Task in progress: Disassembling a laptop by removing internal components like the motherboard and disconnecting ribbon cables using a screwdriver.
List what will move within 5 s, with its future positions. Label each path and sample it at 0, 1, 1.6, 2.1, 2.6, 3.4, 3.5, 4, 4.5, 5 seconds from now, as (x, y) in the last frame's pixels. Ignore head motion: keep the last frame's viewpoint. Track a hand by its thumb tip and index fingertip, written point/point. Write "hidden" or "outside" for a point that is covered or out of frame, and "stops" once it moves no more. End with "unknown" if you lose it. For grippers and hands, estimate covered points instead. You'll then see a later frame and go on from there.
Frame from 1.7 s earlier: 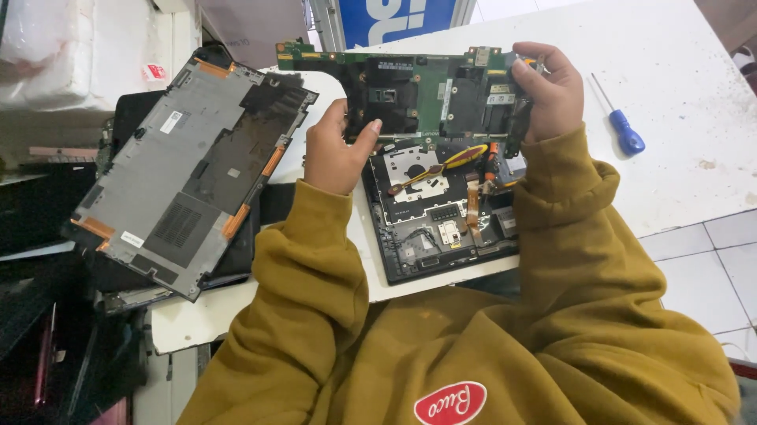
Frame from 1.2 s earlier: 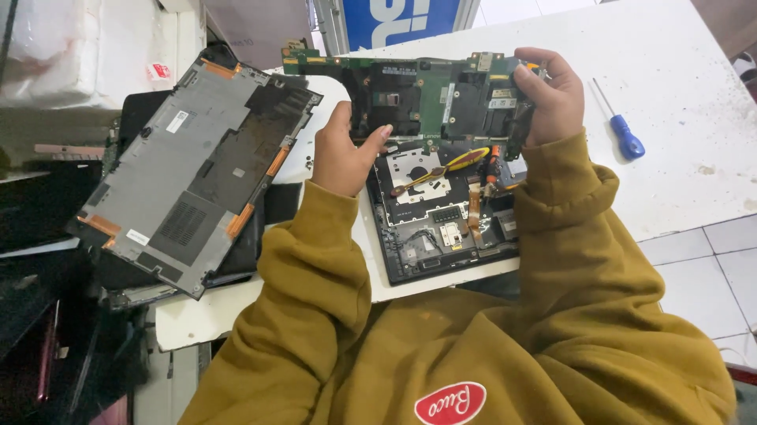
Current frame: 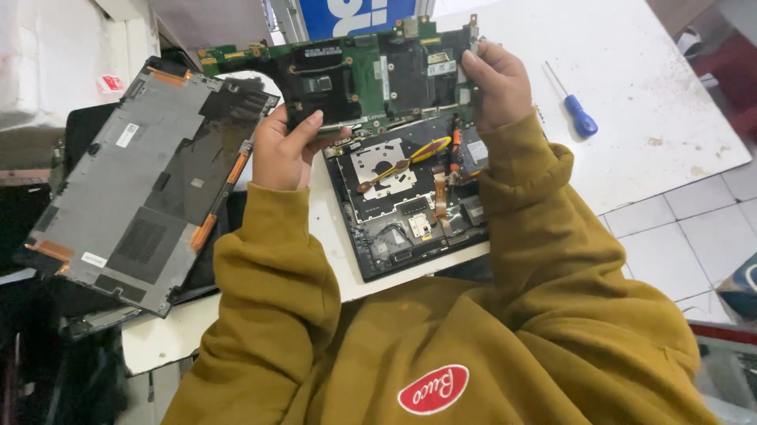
green laptop motherboard: (364, 80) (374, 140) (390, 82) (383, 86) stops
yellow toothbrush: (408, 163) (408, 163) (408, 163) (408, 163) (408, 163) (408, 163) (406, 161) (418, 156) (435, 158) (389, 174)
orange and black brush: (457, 150) (457, 150) (457, 150) (457, 150) (456, 153) (455, 141) (428, 154) (438, 163) (465, 160) (542, 129)
left hand: (319, 114)/(321, 104) (336, 198)/(340, 190) (343, 243)/(347, 216) (347, 246)/(355, 225) (352, 250)/(361, 232) (357, 253)/(368, 239) (357, 253)/(368, 239) (360, 255)/(369, 241) (419, 226)/(415, 205) (395, 231)/(397, 218)
right hand: (465, 56)/(457, 63) (473, 132)/(469, 114) (465, 71)/(471, 59) (450, 84)/(451, 91) (460, 155)/(444, 149) (449, 150)/(446, 136) (416, 173)/(417, 146) (428, 171)/(430, 162) (440, 169)/(430, 166) (536, 145)/(535, 114)

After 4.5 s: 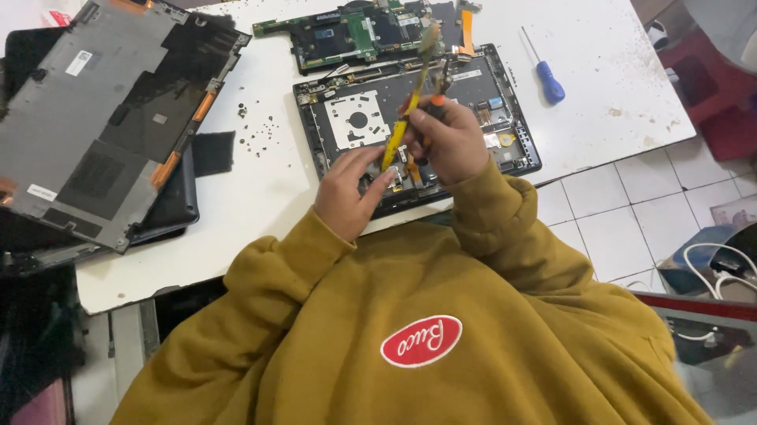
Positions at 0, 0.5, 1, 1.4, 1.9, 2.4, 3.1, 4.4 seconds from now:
yellow toothbrush: (408, 106) (363, 121) (366, 118) (369, 122) (364, 122) (365, 121) (367, 122) (521, 84)
orange and black brush: (436, 104) (513, 81) (526, 91) (498, 58) (376, 25) (366, 39) (376, 43) (377, 46)
left hand: (389, 171)/(386, 150) (366, 177)/(368, 166) (366, 178)/(368, 168) (369, 180)/(367, 165) (366, 181)/(365, 167) (365, 179)/(365, 164) (367, 181)/(366, 165) (388, 217)/(375, 180)
right hand: (412, 114)/(403, 112) (506, 100)/(506, 68) (527, 102)/(529, 84) (495, 81)/(498, 53) (387, 40)/(371, 25) (373, 48)/(367, 24) (404, 47)/(375, 40) (510, 90)/(506, 72)

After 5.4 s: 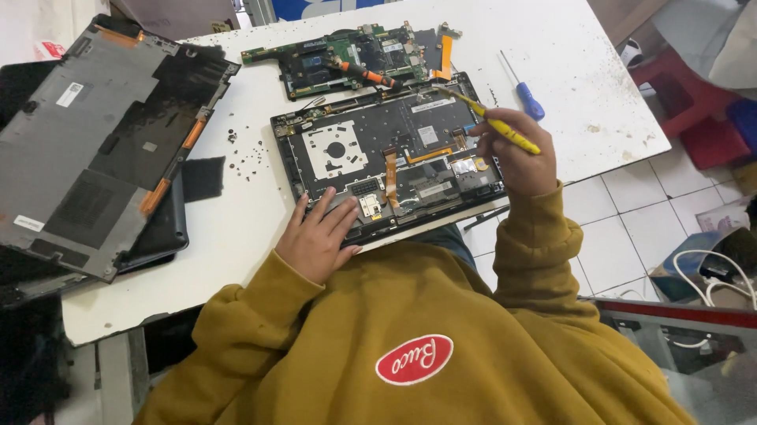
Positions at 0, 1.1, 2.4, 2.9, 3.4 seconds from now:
yellow toothbrush: (486, 116) (432, 147) (436, 129) (449, 121) (444, 122)
right hand: (495, 144)/(491, 114) (446, 165)/(436, 145) (448, 151)/(439, 127) (453, 141)/(453, 122) (457, 147)/(445, 117)

